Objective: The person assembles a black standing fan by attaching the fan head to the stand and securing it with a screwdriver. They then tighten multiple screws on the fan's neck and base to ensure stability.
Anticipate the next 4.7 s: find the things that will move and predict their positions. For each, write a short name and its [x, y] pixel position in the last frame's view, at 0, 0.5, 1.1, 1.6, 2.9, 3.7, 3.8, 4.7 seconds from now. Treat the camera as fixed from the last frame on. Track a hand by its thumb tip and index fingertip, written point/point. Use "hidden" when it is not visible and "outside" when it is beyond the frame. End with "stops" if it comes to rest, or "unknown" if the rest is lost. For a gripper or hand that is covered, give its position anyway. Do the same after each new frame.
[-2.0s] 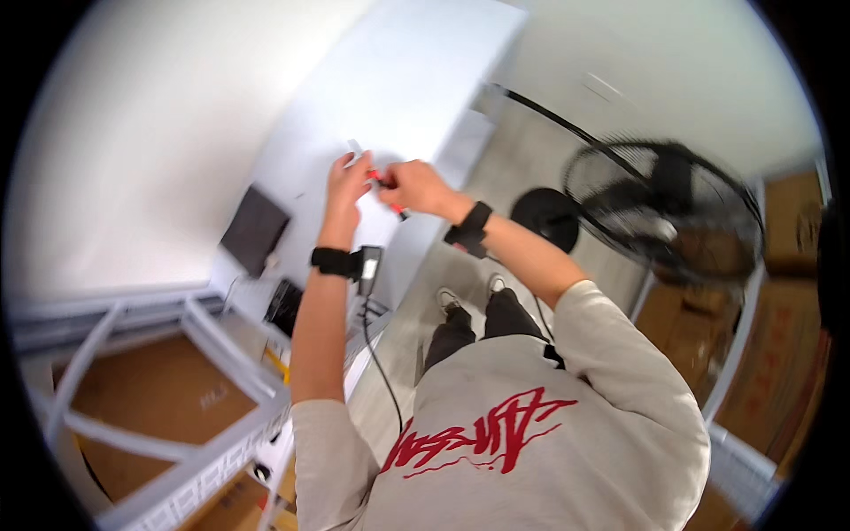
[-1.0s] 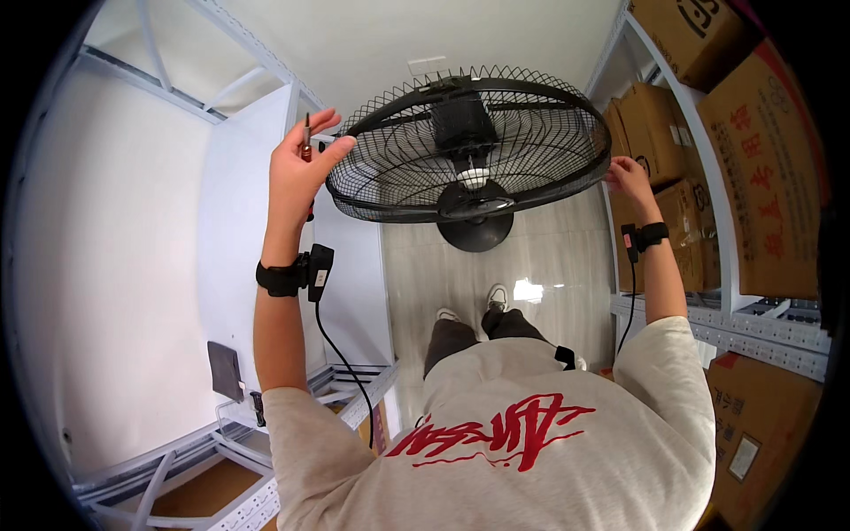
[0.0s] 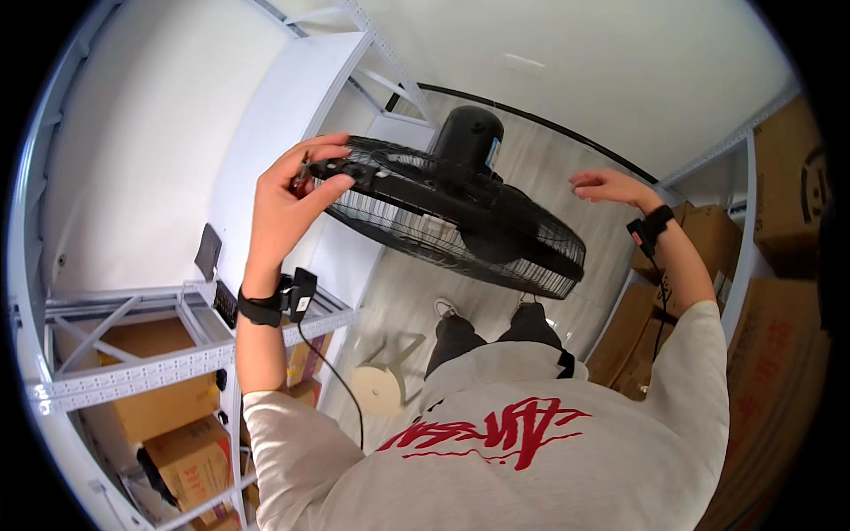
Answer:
red and black screwdriver: [303, 174] [291, 211] [304, 224] [300, 246] [372, 278] hidden hidden [411, 259]
black standing fan: [462, 186] [445, 227] [453, 236] [461, 257] [485, 221] [487, 242] [486, 242] [447, 234]
left hand: [343, 182]/[342, 156] [323, 202]/[324, 197] [346, 212]/[333, 213] [342, 236]/[331, 236] [384, 282]/[392, 270] [477, 268]/[477, 245] [479, 266]/[478, 246] [439, 248]/[447, 234]
right hand: [580, 190]/[572, 181] [485, 223]/[460, 197] [485, 228]/[463, 206] [495, 249]/[487, 217] [468, 251]/[491, 232] [491, 272]/[501, 254] [492, 269]/[502, 251] [451, 251]/[464, 242]

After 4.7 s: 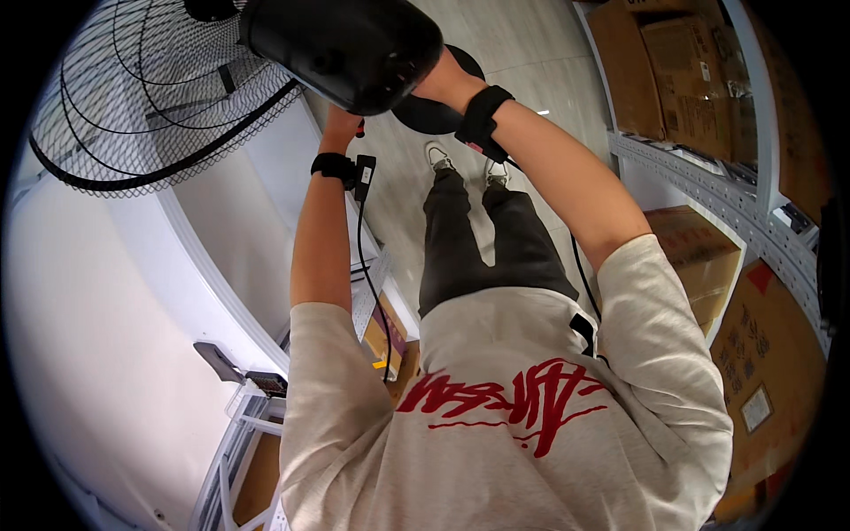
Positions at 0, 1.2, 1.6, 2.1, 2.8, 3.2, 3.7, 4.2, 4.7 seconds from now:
red and black screwdriver: [360, 130] [355, 125] [355, 124] [365, 118] [368, 125] [372, 121] [371, 122] [392, 119] [420, 122]
black standing fan: [365, 73] [350, 55] [350, 57] [365, 43] [364, 69] [369, 60] [367, 47] stops
left hand: [372, 91]/[365, 73] [380, 81]/[370, 85] [382, 78]/[373, 84] [388, 82]/[377, 69] [387, 86]/[361, 61] [390, 78]/[361, 50] [386, 84]/[358, 55] [359, 97]/[364, 77] [395, 85]/[347, 45]
right hand: [381, 74]/[383, 53] [373, 75]/[378, 56] [372, 69]/[379, 52] [368, 75]/[376, 48] [348, 81]/[354, 57] [351, 73]/[357, 48] [366, 68]/[374, 31] [409, 135]/[406, 124] [434, 137]/[440, 123]

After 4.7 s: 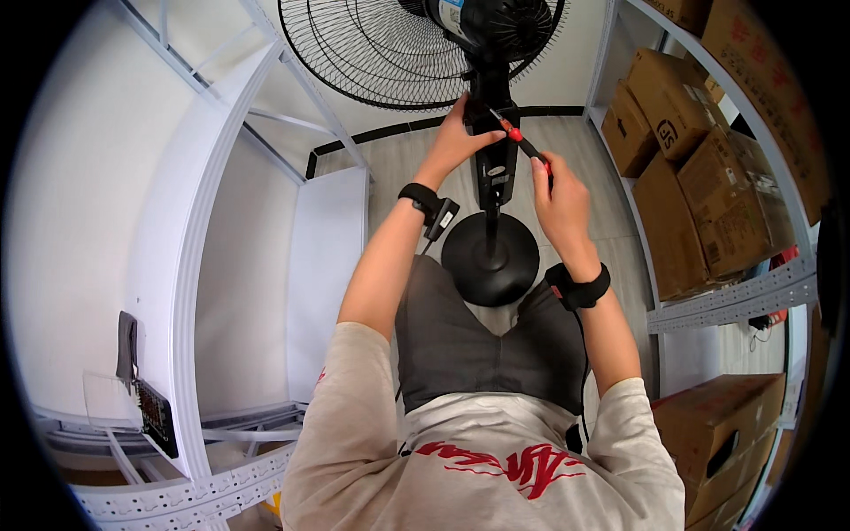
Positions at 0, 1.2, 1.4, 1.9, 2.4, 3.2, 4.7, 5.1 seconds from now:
red and black screwdriver: [527, 146] [497, 124] stops
black standing fan: [489, 93] [456, 86] stops
left hand: [502, 135]/[472, 95] [483, 119]/[448, 101] [482, 121]/[449, 102] [482, 121]/[450, 101] [480, 124]/[449, 101] [480, 125]/[449, 101] [471, 117]/[474, 101] [474, 118]/[476, 103]
right hand: [537, 161]/[542, 158] [506, 133]/[515, 137] [501, 137]/[510, 137] [497, 134]/[505, 134] [503, 134]/[508, 121] [502, 135]/[512, 126] [505, 133]/[525, 142] [505, 136]/[524, 145]

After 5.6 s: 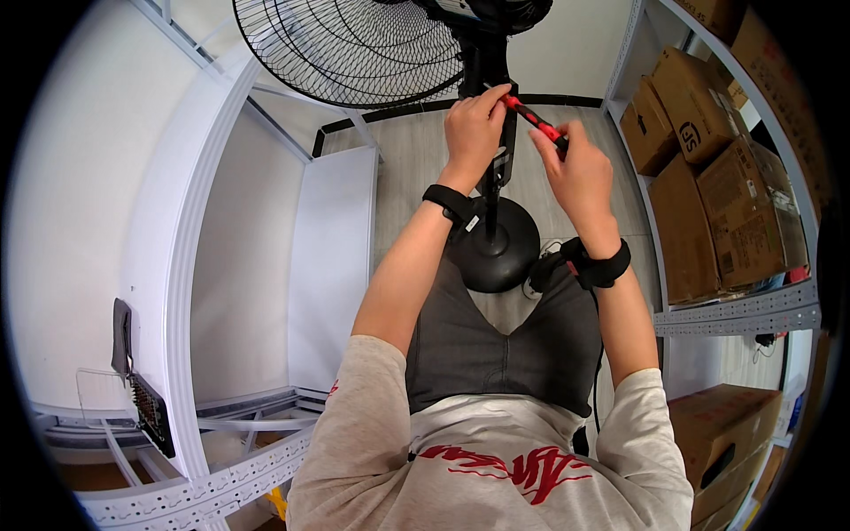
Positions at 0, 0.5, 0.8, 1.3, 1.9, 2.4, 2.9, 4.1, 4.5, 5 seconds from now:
red and black screwdriver: [530, 115] [528, 116] [528, 117] [533, 116] [530, 118] [530, 121] [539, 125] [517, 126] [515, 121] [512, 120]
left hand: [501, 102]/[505, 86] [502, 101]/[507, 85] [502, 101]/[506, 85] [505, 101]/[508, 85] [511, 102]/[511, 91] [508, 104]/[507, 86] [481, 106]/[474, 101] [479, 92]/[485, 94] stops
right hand: [544, 132]/[562, 142] [536, 137]/[557, 145] [542, 136]/[560, 145] [541, 132]/[558, 139] [545, 135]/[559, 138] [541, 139]/[554, 141] [553, 147]/[563, 144] [530, 147]/[549, 156] [528, 143]/[546, 153] [529, 146]/[543, 149]

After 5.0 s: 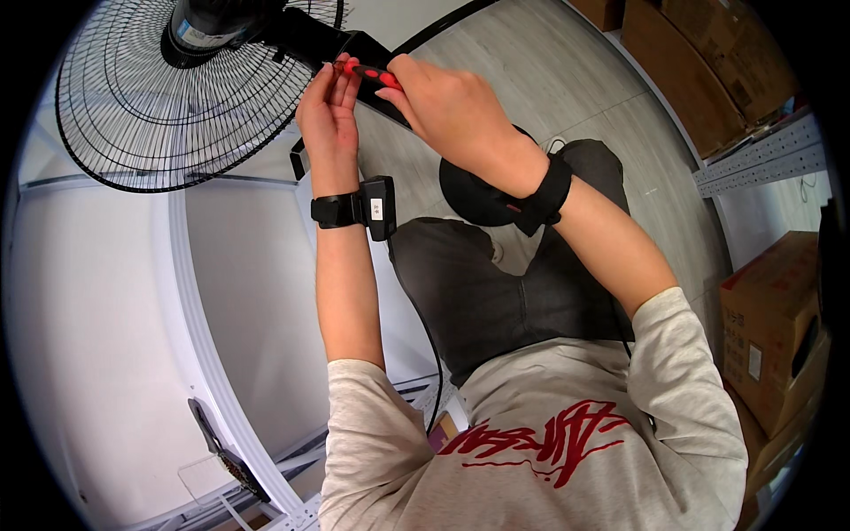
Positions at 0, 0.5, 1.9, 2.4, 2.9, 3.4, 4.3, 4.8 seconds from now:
red and black screwdriver: [371, 73] [364, 75] [369, 68] [369, 71] [378, 78] [409, 93] [395, 39] [386, 35]
left hand: [324, 69]/[334, 64] [322, 68]/[333, 64] [331, 68]/[341, 54] [331, 67]/[345, 51] [334, 67]/[352, 51] [332, 72]/[356, 60] [354, 111]/[358, 108] [321, 93]/[325, 85]
right hand: [391, 91]/[409, 82] [408, 99]/[394, 84] [408, 92]/[400, 77] [406, 95]/[397, 84] [421, 102]/[406, 93] [449, 111]/[438, 103] [426, 50]/[423, 33] [409, 43]/[410, 26]

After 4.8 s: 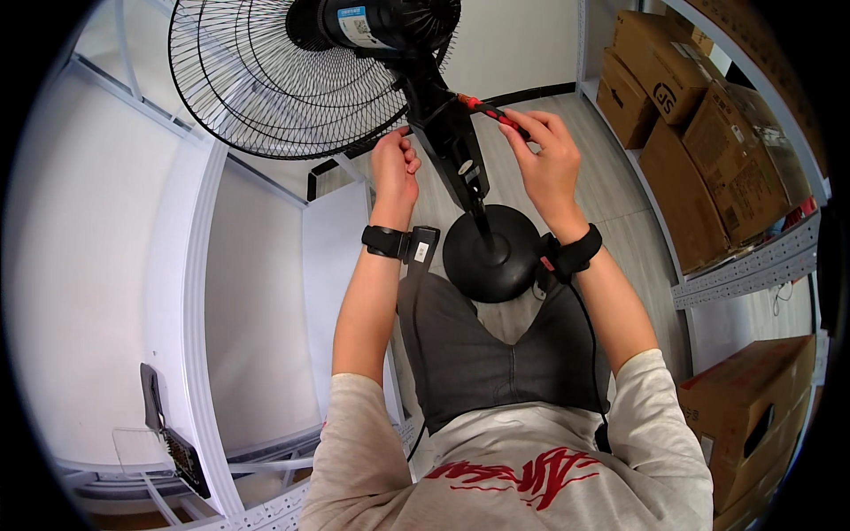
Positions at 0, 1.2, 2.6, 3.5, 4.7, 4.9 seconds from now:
left hand: [403, 132]/[405, 126] [449, 103]/[417, 98] stops
right hand: [507, 127]/[513, 114] [500, 127]/[528, 137] [506, 115]/[519, 135] [506, 113]/[516, 145] [500, 130]/[526, 154] [511, 108]/[520, 148]

